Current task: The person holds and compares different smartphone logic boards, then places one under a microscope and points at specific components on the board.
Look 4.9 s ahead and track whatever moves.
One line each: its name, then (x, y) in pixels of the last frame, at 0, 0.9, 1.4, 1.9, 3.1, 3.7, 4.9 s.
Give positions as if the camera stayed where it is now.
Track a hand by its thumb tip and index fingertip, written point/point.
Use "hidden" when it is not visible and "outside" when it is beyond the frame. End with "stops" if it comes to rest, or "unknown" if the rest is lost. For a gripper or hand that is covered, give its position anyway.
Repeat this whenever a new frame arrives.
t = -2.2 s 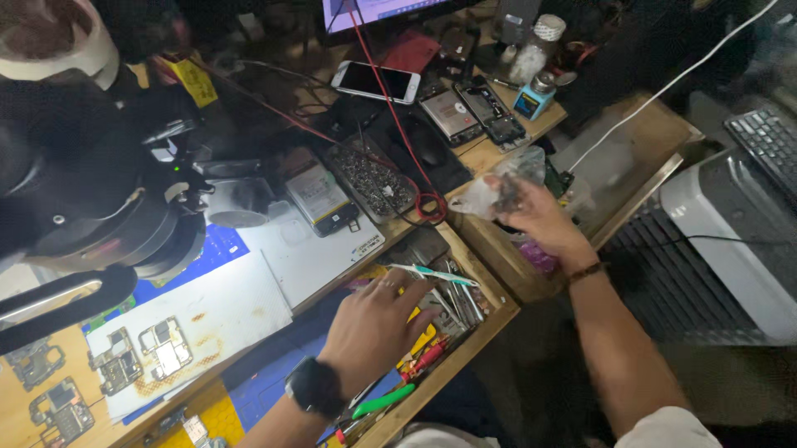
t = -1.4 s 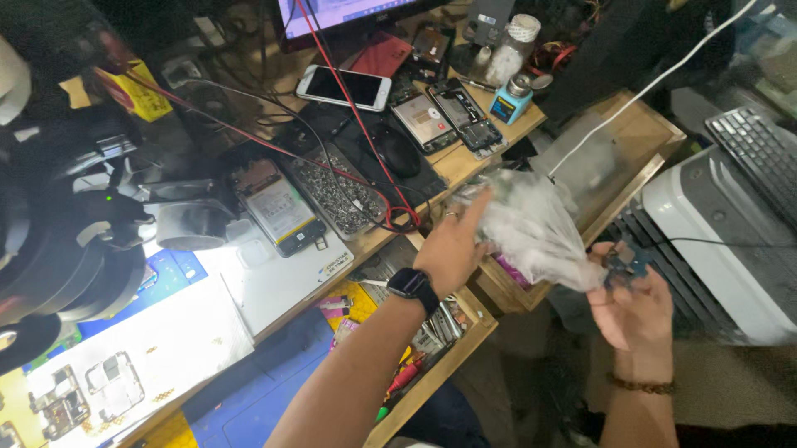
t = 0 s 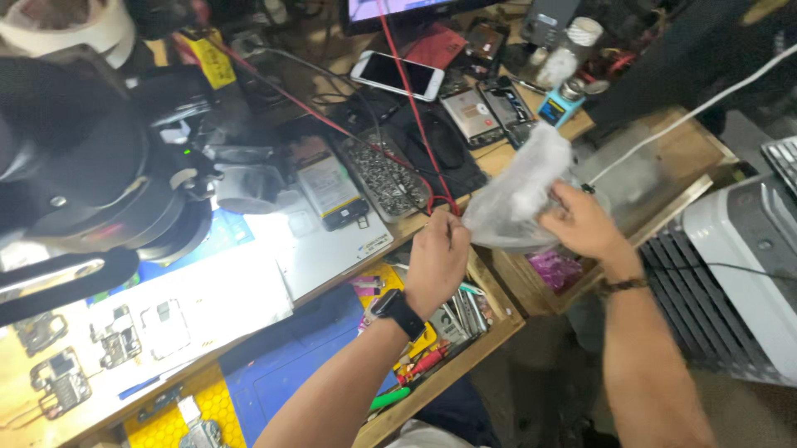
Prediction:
translucent white plastic bag: (521, 193) (509, 219) (502, 236) (433, 262) stops
left hand: (460, 227)/(457, 230) (489, 301)/(496, 278) outside/(298, 444) outside outside outside (131, 408)/(78, 406)
right hand: (540, 220)/(541, 197) (524, 236)/(519, 202) (524, 226)/(528, 210) (498, 235)/(495, 232) (234, 358)/(231, 341) stops

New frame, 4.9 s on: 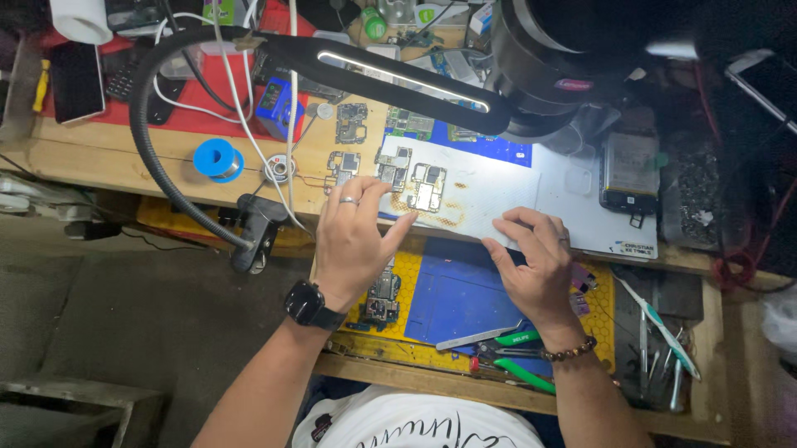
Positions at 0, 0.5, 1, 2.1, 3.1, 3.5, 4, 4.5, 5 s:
silver-shielded phone logic board: (427, 188) (427, 188) (428, 186) (488, 194) (492, 178) (492, 178) (503, 181) stops
left hand: (409, 217)/(388, 189) (442, 209)/(413, 178) (443, 211)/(407, 180) (466, 211)/(468, 179) (472, 197)/(472, 162) (475, 196)/(474, 162) (492, 198)/(495, 165) stops
right hand: (485, 243)/(497, 225) (485, 242)/(497, 225) (487, 245)/(499, 226) (501, 233)/(526, 202) (502, 200)/(515, 169) (506, 197)/(518, 174) (522, 185)/(528, 182) stops

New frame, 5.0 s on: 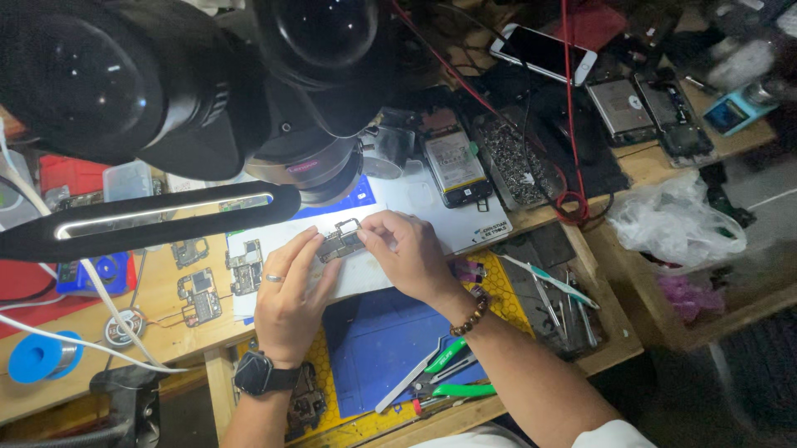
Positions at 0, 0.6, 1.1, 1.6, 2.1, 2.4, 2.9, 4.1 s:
silver-shielded phone logic board: (340, 240) (315, 249) (306, 245) (289, 245) stops
small purple glue tube: (449, 313) (449, 313) (449, 313) (449, 313) (449, 313) (449, 313) (449, 313) (533, 311)
left hand: (337, 263)/(319, 235) (300, 281)/(282, 261) (287, 272)/(271, 258) (294, 276)/(261, 265) (283, 391)/(279, 378) (328, 430)/(323, 419) (329, 426)/(322, 416) (334, 424)/(325, 416)
right hand: (362, 233)/(365, 228) (354, 241)/(350, 229) (356, 242)/(352, 231) (355, 240)/(353, 230) (381, 254)/(379, 246) (425, 404)/(404, 371) (459, 396)/(448, 364) (512, 310)/(535, 305)

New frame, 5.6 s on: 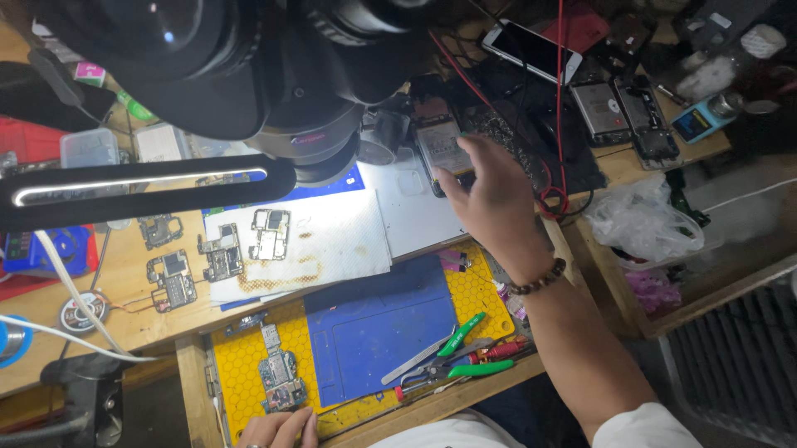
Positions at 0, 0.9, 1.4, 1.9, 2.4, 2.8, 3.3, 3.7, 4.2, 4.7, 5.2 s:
right hand: (442, 167)/(464, 142) (543, 134)/(545, 100) (544, 135)/(545, 103) (545, 129)/(549, 100) (542, 131)/(545, 102) (541, 133)/(547, 98) (543, 131)/(547, 100) (540, 134)/(544, 104) stops

